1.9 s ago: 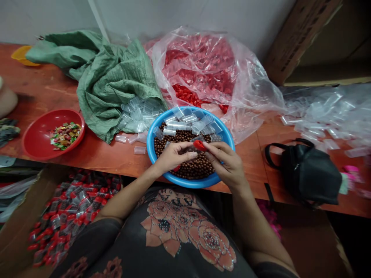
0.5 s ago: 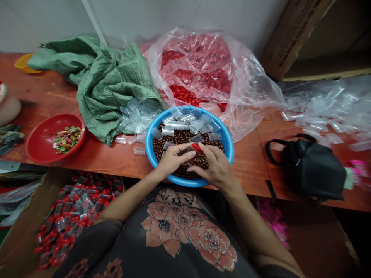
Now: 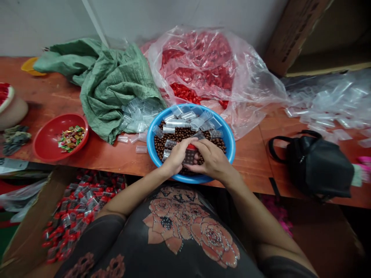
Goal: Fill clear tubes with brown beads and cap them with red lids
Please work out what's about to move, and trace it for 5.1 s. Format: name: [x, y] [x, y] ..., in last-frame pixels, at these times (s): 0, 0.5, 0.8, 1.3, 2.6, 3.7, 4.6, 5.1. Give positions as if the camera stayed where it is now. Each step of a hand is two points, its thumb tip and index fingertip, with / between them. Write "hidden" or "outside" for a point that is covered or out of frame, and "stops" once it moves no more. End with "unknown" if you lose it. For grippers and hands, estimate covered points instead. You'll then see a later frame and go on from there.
clear plastic tube: [190, 157] [187, 157] [187, 156] [190, 157] [180, 166] stops
red lid: [191, 147] [189, 148] [189, 147] [191, 148] [188, 165] stops
clear plastic tube: hidden hidden hidden hidden [189, 145] [195, 145] [196, 141] [191, 142]
red lid: hidden hidden hidden hidden hidden [249, 139] [219, 136] [205, 135]
left hand: [190, 138]/[199, 139] [187, 137]/[196, 137] [182, 132]/[198, 141] [190, 138]/[197, 141] [193, 146]/[191, 146] [194, 149]/[196, 146] [195, 147]/[197, 140] [189, 148]/[194, 142]
right hand: [187, 163]/[188, 142] [198, 148]/[200, 139] [182, 165]/[188, 138] [183, 165]/[186, 143] unknown

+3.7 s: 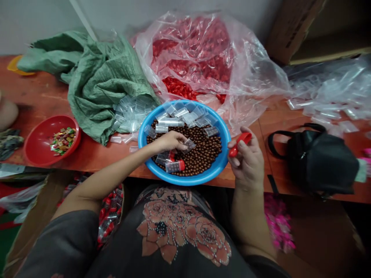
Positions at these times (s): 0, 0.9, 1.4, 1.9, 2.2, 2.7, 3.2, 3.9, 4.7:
clear plastic tube: [189, 144] [188, 142] [182, 144] [184, 148] [182, 149] [182, 147] [179, 153] [168, 145] hidden
red lid: [243, 139] [212, 136] [197, 136] [191, 134] [185, 143] [184, 138] [180, 142] [169, 135] [175, 143]
left hand: [187, 149]/[190, 146] [186, 149]/[189, 140] [180, 150]/[185, 143] [185, 156]/[187, 147] [185, 156]/[188, 148] [185, 151]/[185, 143] [172, 134]/[188, 150] [158, 128]/[179, 134] unknown
right hand: [238, 141]/[241, 129] [214, 145]/[215, 130] [203, 138]/[202, 128] [195, 142]/[195, 131] [189, 151]/[185, 137] [181, 157]/[184, 132] [179, 158]/[178, 136] [187, 151]/[186, 135] [183, 144]/[172, 135]

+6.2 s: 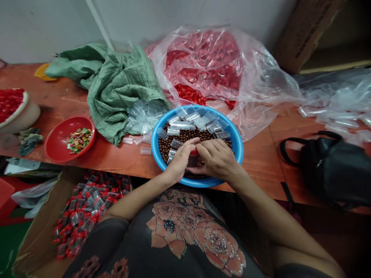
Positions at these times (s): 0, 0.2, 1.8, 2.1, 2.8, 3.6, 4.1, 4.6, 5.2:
clear plastic tube: [184, 169] [184, 169] [169, 138] [118, 160] hidden hidden hidden hidden hidden
red lid: [193, 167] [193, 167] [170, 124] [111, 149] hidden hidden hidden hidden hidden
bead-filled tube with red lid: hidden hidden [169, 133] [114, 158] hidden hidden hidden hidden hidden
clear plastic tube: [193, 161] [180, 150] [172, 136] [116, 162] hidden hidden hidden hidden hidden
red lid: [194, 152] [182, 137] [166, 126] [109, 149] hidden hidden hidden hidden hidden
clear plastic tube: hidden hidden hidden hidden hidden [176, 134] [196, 147] [211, 143] [215, 141]
red lid: hidden hidden hidden hidden hidden hidden hidden [227, 116] [269, 117]
left hand: [194, 144]/[202, 140] [181, 130]/[186, 128] [176, 136]/[178, 126] [109, 159]/[119, 153] [93, 201]/[84, 203] [174, 141]/[175, 140] [202, 147]/[201, 146] [212, 145]/[212, 143] [215, 148]/[211, 139]
right hand: [187, 165]/[192, 147] [194, 160]/[197, 137] [172, 133]/[172, 126] [112, 165]/[102, 149] [177, 124]/[170, 116] [216, 106]/[217, 106] [220, 116]/[219, 115] [222, 115]/[221, 116] [263, 124]/[269, 118]

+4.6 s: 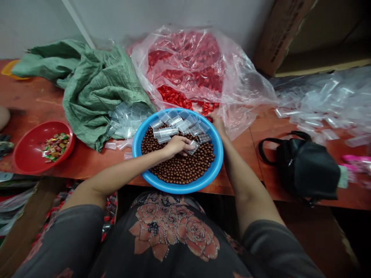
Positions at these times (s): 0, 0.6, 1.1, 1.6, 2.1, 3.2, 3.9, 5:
clear plastic tube: [192, 147] [196, 145] [171, 143] [168, 148] [169, 156] [166, 155] [166, 158] [170, 172]
red lid: [209, 118] [243, 122] [206, 147] [188, 143] [186, 141] [169, 151] [168, 153] [169, 161]
left hand: [194, 149]/[193, 147] [196, 153]/[192, 144] [176, 149]/[176, 138] [165, 153]/[171, 144] [168, 159]/[175, 154] [172, 163]/[174, 153] [170, 163]/[173, 153] [149, 142]/[177, 146]
right hand: [204, 118]/[204, 118] [238, 129]/[244, 122] [205, 138]/[201, 131] [193, 137]/[194, 133] [185, 146]/[187, 134] [174, 163]/[169, 146] [171, 164]/[168, 145] [166, 175]/[168, 158]

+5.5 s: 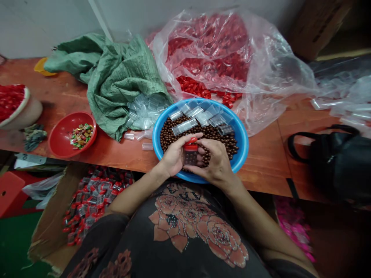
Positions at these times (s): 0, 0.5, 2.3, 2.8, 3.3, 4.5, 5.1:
red lid: [191, 147] [192, 156] hidden hidden hidden hidden hidden
clear plastic tube: hidden hidden hidden [202, 150] [220, 146] [201, 138] [197, 140]
red lid: hidden hidden [250, 122] [257, 134] [261, 141] [211, 130] [200, 133]
left hand: [191, 135]/[205, 136] [192, 145]/[200, 143] unknown
right hand: [189, 164]/[199, 142] [184, 169]/[190, 154] [239, 125]/[248, 113] [264, 132]/[274, 123] [264, 144]/[269, 143] [218, 130]/[213, 122] [194, 151]/[198, 127]

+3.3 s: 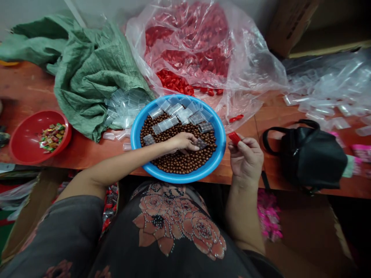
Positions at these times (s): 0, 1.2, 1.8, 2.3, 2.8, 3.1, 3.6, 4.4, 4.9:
clear plastic tube: [199, 144] [179, 137] [175, 140] [180, 141] [178, 153] [176, 152] [168, 148] [177, 154] [174, 159]
red lid: [235, 139] [188, 130] [179, 132] [182, 133] [178, 144] [177, 142] [169, 138] [178, 145] [175, 150]
left hand: [200, 150]/[197, 145] [176, 147]/[181, 136] [173, 146]/[179, 137] [175, 141]/[179, 137] [173, 135]/[182, 135] [169, 134]/[180, 134] [164, 130]/[173, 124] [176, 134]/[183, 133] [174, 143]/[178, 139]
right hand: [237, 142]/[242, 141] [193, 130]/[188, 122] [171, 152]/[173, 127] [169, 154]/[177, 129] [170, 158]/[173, 142] [171, 158]/[173, 140] [169, 159]/[176, 139] [169, 163]/[171, 139] [174, 161]/[176, 139]

